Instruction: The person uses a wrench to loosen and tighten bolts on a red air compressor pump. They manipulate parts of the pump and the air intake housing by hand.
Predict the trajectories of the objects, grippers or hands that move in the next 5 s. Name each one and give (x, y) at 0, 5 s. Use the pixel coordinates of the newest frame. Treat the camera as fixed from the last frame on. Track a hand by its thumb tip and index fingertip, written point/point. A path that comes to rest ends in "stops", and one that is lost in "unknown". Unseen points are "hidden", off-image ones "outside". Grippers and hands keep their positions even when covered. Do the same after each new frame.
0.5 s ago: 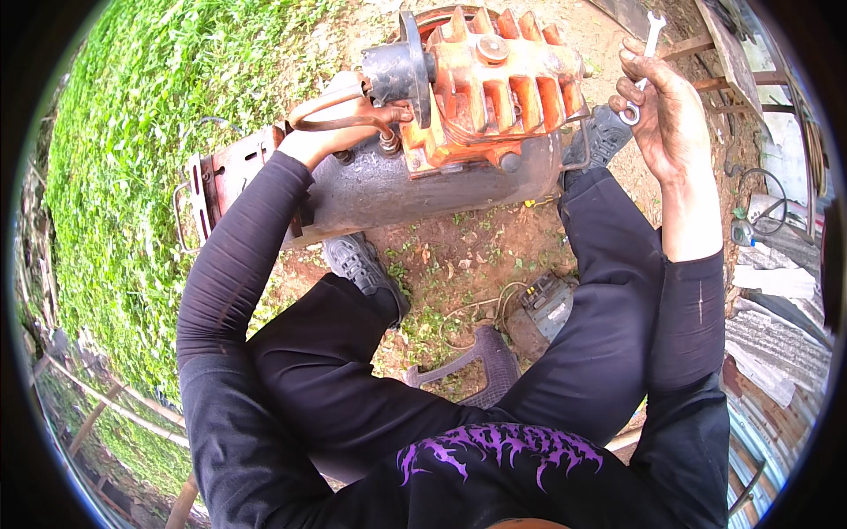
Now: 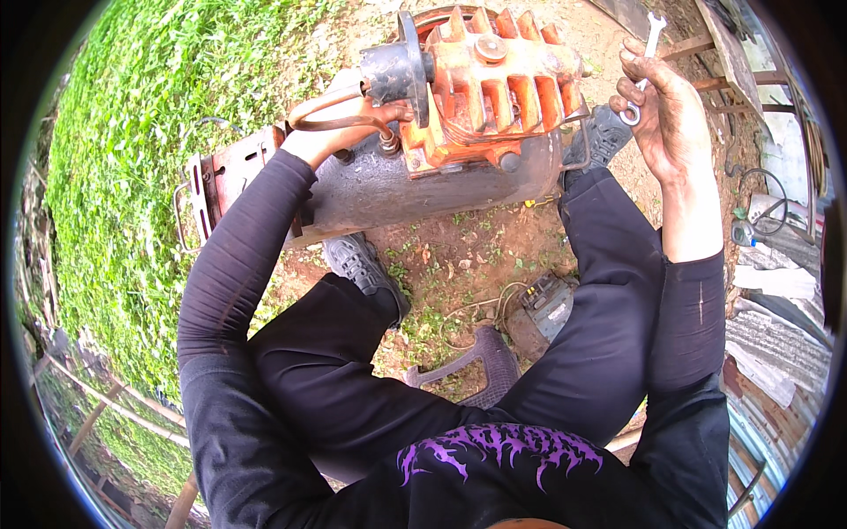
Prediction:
right hand: (643, 61)/(623, 47) (651, 62)/(636, 60)

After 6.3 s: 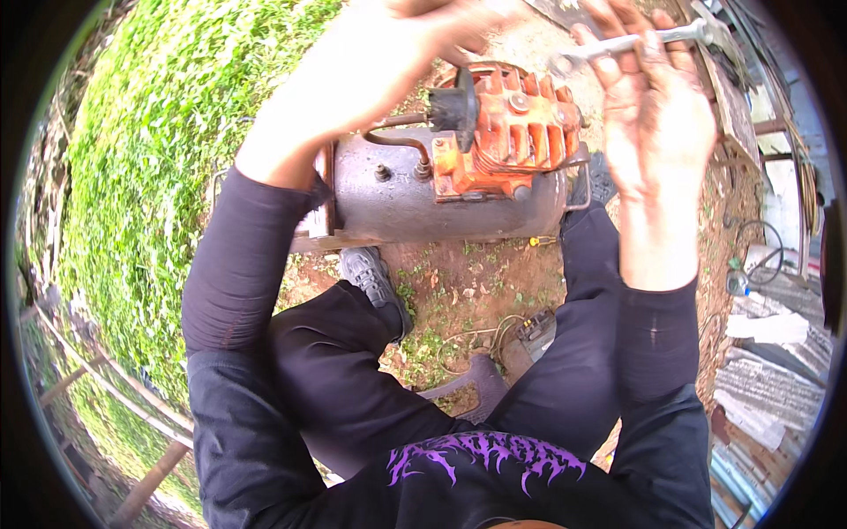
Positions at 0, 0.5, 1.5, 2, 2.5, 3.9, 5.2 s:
silver combination wrench: (630, 44) (279, 8) (423, 104) (430, 106) (401, 145) (429, 118) (422, 125)
left hand: outside/(509, 10) outside/(282, 9) (417, 62)/(419, 68) (435, 72)/(431, 64) (375, 131)/(366, 129) (432, 99)/(413, 94) (409, 113)/(393, 105)
right hand: (661, 32)/(652, 11) (618, 18)/outside (552, 131)/(552, 96) (529, 126)/(526, 84) (538, 137)/(533, 92) (558, 139)/(553, 108) (549, 128)/(546, 86)

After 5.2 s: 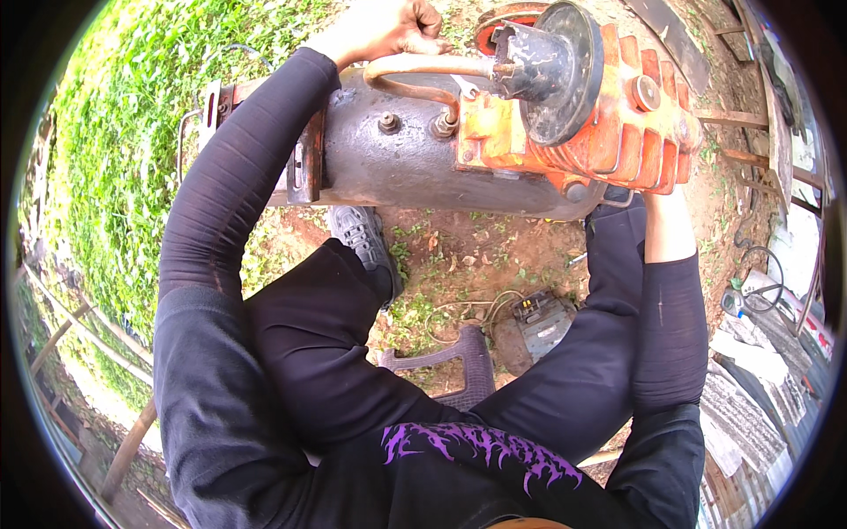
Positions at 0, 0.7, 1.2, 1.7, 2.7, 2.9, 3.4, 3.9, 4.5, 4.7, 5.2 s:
silver combination wrench: (450, 69) (417, 93) (430, 75) (455, 70) (422, 87) (421, 91) (443, 67) (443, 72) (441, 74) (423, 85) (335, 53)
left hand: (436, 52)/(415, 38) (394, 105)/(414, 80) (413, 66)/(410, 52) (455, 49)/(441, 47) (379, 90)/(397, 72) (370, 106)/(399, 77) (411, 48)/(423, 48) (413, 54)/(430, 54) (409, 53)/(408, 56) (404, 83)/(398, 82) (378, 32)/(385, 33)
right hand: (612, 109)/(619, 60) (616, 105)/(629, 61) (627, 106)/(639, 67) unknown

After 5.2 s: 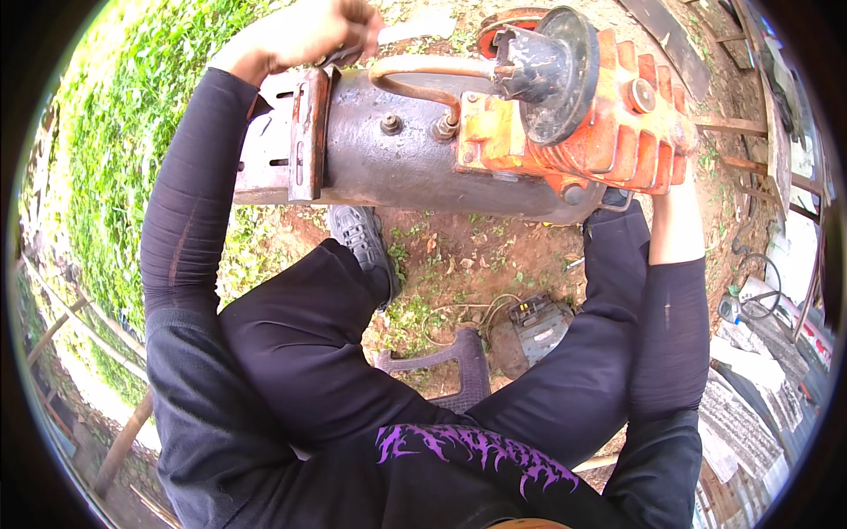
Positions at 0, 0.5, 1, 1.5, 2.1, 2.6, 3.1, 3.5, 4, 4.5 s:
silver combination wrench: (341, 54) (690, 12) (698, 75) (699, 74) (704, 71) (704, 71) (697, 67) (728, 71) hidden (389, 18)
left hand: (384, 35)/(390, 36) outside (444, 83)/(463, 76) (464, 103)/(467, 94) (461, 106)/(471, 87) (460, 104)/(469, 86) (458, 103)/(469, 84) outside unknown
right hand: (671, 89)/(653, 77) (724, 34)/(705, 3) (701, 99)/(686, 80) (707, 98)/(689, 81) (709, 98)/(693, 83) (709, 98)/(692, 83) (704, 92)/(685, 78) (720, 76)/(710, 57) unknown

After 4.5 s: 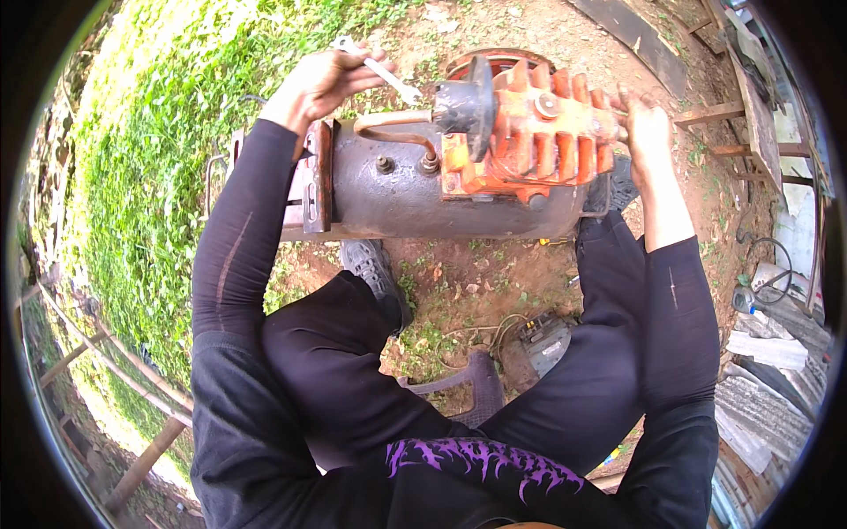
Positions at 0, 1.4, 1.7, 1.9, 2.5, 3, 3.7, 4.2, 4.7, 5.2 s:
silver combination wrench: (379, 70) (434, 97) (461, 105) (456, 103) (414, 128) (442, 104) (427, 95) hidden hidden hidden
left hand: (361, 51)/(372, 48) (417, 85)/(421, 89) (438, 81)/(439, 79) (445, 79)/(452, 84) (399, 107)/(411, 110) (438, 76)/(441, 84) (408, 130)/(414, 105) (438, 134)/(458, 113) (442, 138)/(465, 118) (445, 135)/(456, 122)
right hand: (621, 88)/(619, 88) (597, 120)/(600, 96) (599, 122)/(605, 94) (592, 127)/(592, 88) unknown

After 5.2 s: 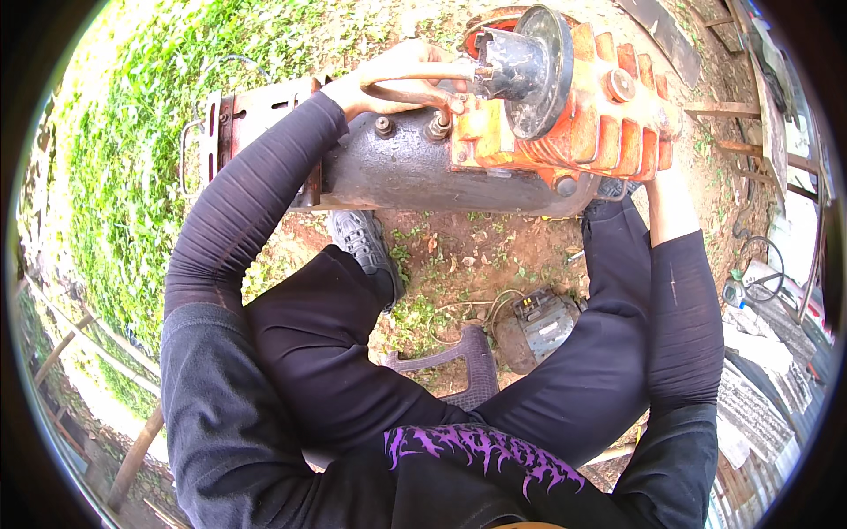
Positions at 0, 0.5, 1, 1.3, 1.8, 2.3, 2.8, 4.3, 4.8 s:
silver combination wrench: hidden hidden hidden (404, 44) (394, 38) (442, 69) (466, 60) (471, 62) (413, 48)
left hand: (453, 99)/(465, 86) (456, 100)/(476, 80) (387, 1)/(385, 25) (386, 1)/(397, 35) (368, 12)/(402, 23) (404, 17)/(432, 34) outside/(467, 14) (458, 18)/(464, 31) (385, 20)/(390, 34)

